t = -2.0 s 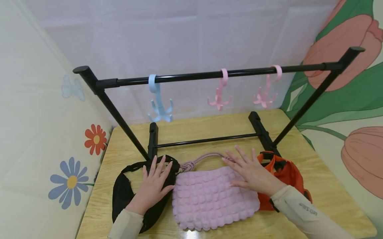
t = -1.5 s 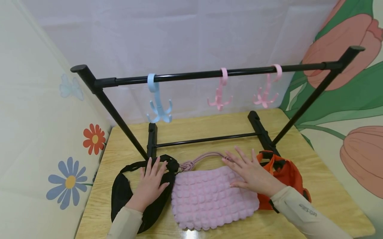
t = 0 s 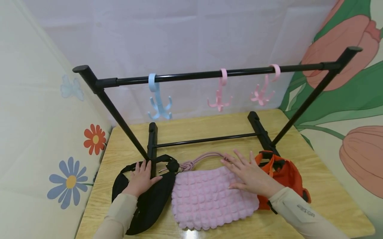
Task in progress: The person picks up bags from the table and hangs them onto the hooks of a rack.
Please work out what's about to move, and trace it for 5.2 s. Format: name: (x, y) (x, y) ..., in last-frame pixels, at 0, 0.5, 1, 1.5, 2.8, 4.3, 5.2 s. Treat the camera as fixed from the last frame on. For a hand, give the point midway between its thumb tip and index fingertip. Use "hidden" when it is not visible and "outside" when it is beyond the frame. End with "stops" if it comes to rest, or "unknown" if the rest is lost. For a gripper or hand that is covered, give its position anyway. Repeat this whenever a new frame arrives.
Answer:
black crescent bag: (148, 204) (148, 204) (148, 202) (148, 202) (151, 210) (162, 212) (173, 204)
left hand: (155, 171) (156, 170) (155, 167) (153, 172) (154, 156) (171, 147) (179, 147)
right hand: (227, 175) (226, 175) (222, 174) (220, 174) (212, 173) (191, 167) (190, 148)

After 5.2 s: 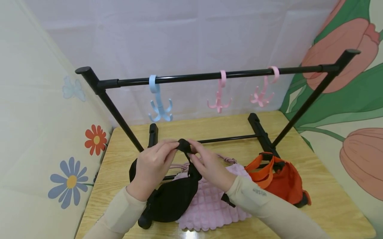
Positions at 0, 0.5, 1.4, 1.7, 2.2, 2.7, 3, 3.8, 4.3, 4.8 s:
black crescent bag: (171, 200) (176, 196) (182, 195) (185, 194) (183, 191) (182, 183) (180, 178) (177, 172) (176, 170) (175, 166)
left hand: (178, 147) (179, 145) (171, 150) (164, 149) (157, 144) (153, 136) (151, 134) (147, 128) (144, 125) (143, 120)
right hand: (189, 148) (192, 145) (198, 136) (202, 132) (204, 130) (203, 126) (202, 126) (197, 122) (195, 119) (195, 117)

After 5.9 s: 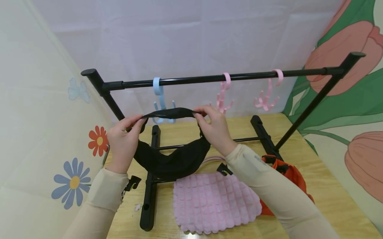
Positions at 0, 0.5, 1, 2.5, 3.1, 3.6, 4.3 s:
black crescent bag: (174, 163) (173, 160) (173, 161) (170, 158) (169, 156) (169, 157) (171, 160)
left hand: (143, 116) (143, 114) (143, 112) (140, 110) (139, 109) (138, 109) (141, 111)

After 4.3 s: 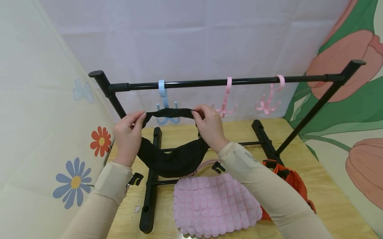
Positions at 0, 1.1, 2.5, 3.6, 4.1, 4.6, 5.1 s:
black crescent bag: (174, 161) (178, 163) (180, 164) (179, 165) (180, 165) (181, 163) (183, 163)
left hand: (145, 113) (150, 122) (153, 133) (150, 130) (151, 129) (152, 130) (152, 133)
right hand: (194, 112) (192, 108) (183, 106) (180, 119) (184, 119) (185, 122) (185, 118)

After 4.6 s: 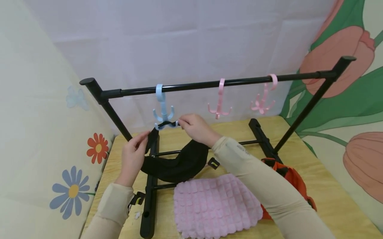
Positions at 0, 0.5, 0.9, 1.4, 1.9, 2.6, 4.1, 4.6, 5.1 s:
black crescent bag: (178, 167) (181, 162) (180, 160) (176, 159) (174, 156) (177, 157) stops
left hand: (148, 135) (148, 137) (144, 144) (143, 145) (141, 151) (148, 166) (158, 171) (163, 173) (165, 174)
right hand: (181, 125) (180, 121) (189, 122) (202, 134) (215, 146) (226, 158) (232, 166) (232, 168) (231, 172)

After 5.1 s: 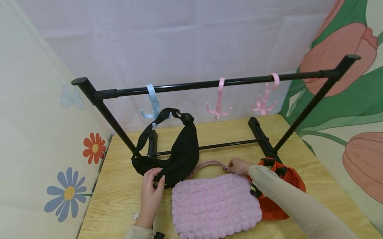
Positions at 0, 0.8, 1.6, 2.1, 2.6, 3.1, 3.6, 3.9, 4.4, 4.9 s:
pink quilted handbag: (215, 206) (216, 206) (218, 208) (220, 208) (221, 209) (223, 207) (223, 203) (223, 200) (223, 195) (223, 189)
left hand: (163, 175) (164, 176) (175, 178) (189, 180) (193, 171) (191, 170) (203, 180) (200, 178) (198, 175) (197, 173)
right hand: (230, 172) (229, 165) (232, 161) (234, 166) (235, 169) (236, 167) (234, 162) (236, 157) (239, 153) (240, 148)

